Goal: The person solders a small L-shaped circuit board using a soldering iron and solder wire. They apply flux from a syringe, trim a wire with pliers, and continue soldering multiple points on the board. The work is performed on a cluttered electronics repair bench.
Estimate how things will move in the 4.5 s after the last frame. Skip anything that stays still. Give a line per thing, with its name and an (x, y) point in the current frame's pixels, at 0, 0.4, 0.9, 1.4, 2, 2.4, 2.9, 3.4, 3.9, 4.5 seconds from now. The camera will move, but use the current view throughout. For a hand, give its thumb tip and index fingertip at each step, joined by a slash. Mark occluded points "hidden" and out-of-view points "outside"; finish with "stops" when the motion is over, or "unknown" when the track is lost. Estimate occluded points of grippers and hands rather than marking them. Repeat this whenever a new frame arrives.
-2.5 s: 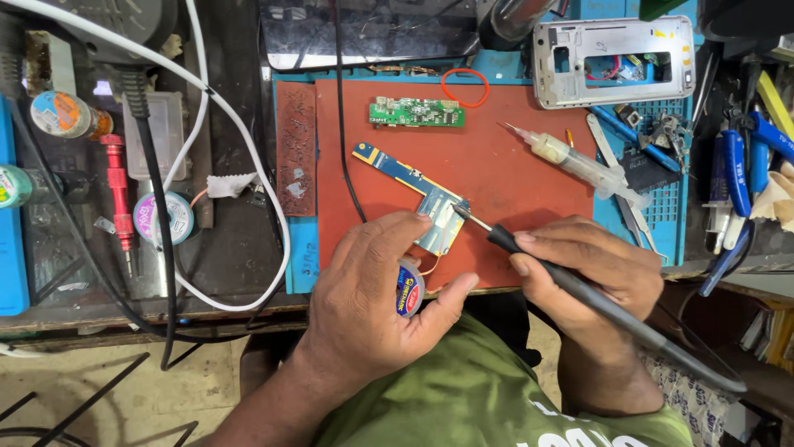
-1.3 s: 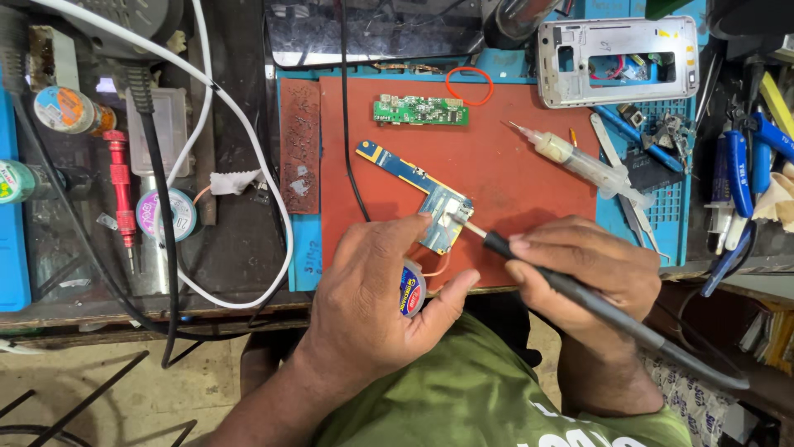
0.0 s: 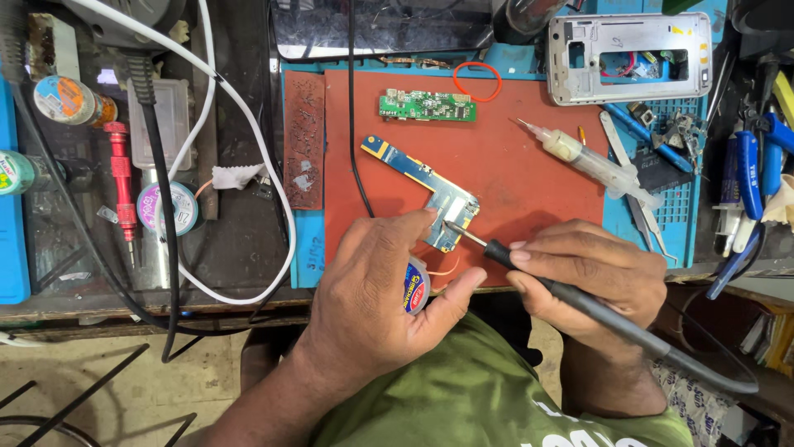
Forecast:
black-handled soldering iron: (574, 297) (575, 297) (575, 298) (573, 300) (567, 312) (566, 313) (564, 315) stops
left hand: (475, 283)/(432, 214) (475, 282)/(433, 215) (454, 268)/(445, 250) (442, 260)/(433, 250) (440, 261)/(432, 253) (441, 260)/(434, 250) (444, 261)/(433, 250) (444, 262)/(434, 249) (447, 261)/(437, 249) (450, 267)/(441, 248)
right hand: (513, 271)/(526, 246) (513, 274)/(524, 248) (512, 273)/(524, 248) (508, 270)/(527, 244) (506, 277)/(527, 259) (506, 278)/(526, 260) (501, 280)/(519, 264) (503, 280)/(522, 262) (499, 278)/(517, 264) (508, 280)/(520, 258)

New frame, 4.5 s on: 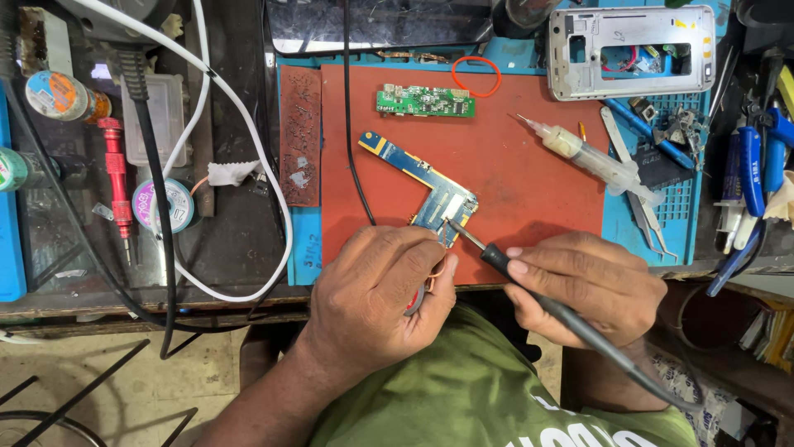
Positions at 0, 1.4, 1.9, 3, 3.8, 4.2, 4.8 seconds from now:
black-handled soldering iron: (557, 312) (572, 307) (574, 305) (573, 302) (570, 301) (571, 295) (571, 291)

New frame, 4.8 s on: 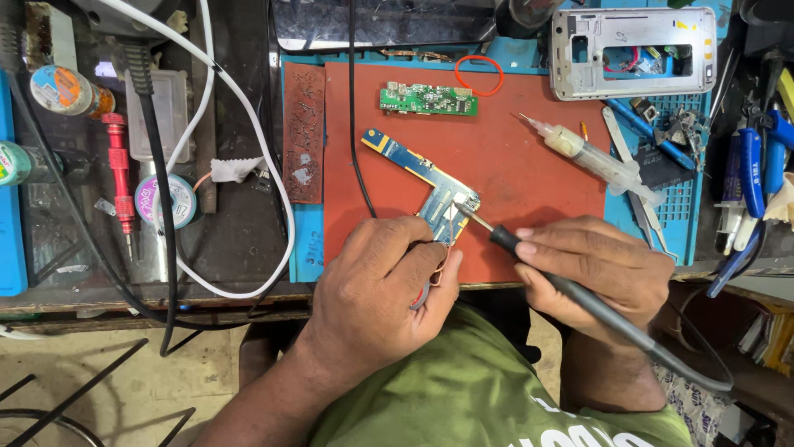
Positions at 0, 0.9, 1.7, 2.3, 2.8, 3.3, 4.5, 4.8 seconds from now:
left hand: (451, 263)/(442, 253) (454, 262)/(443, 253) (455, 261)/(444, 253) (454, 263)/(443, 255) (453, 263)/(443, 253) (455, 263)/(443, 252) (453, 253)/(437, 241) (454, 254)/(435, 213)
right hand: (512, 270)/(525, 245) (511, 277)/(524, 251) (514, 276)/(526, 253) (516, 279)/(529, 257) (518, 276)/(532, 253) (519, 275)/(534, 249) (523, 264)/(541, 238) (524, 265)/(539, 239)

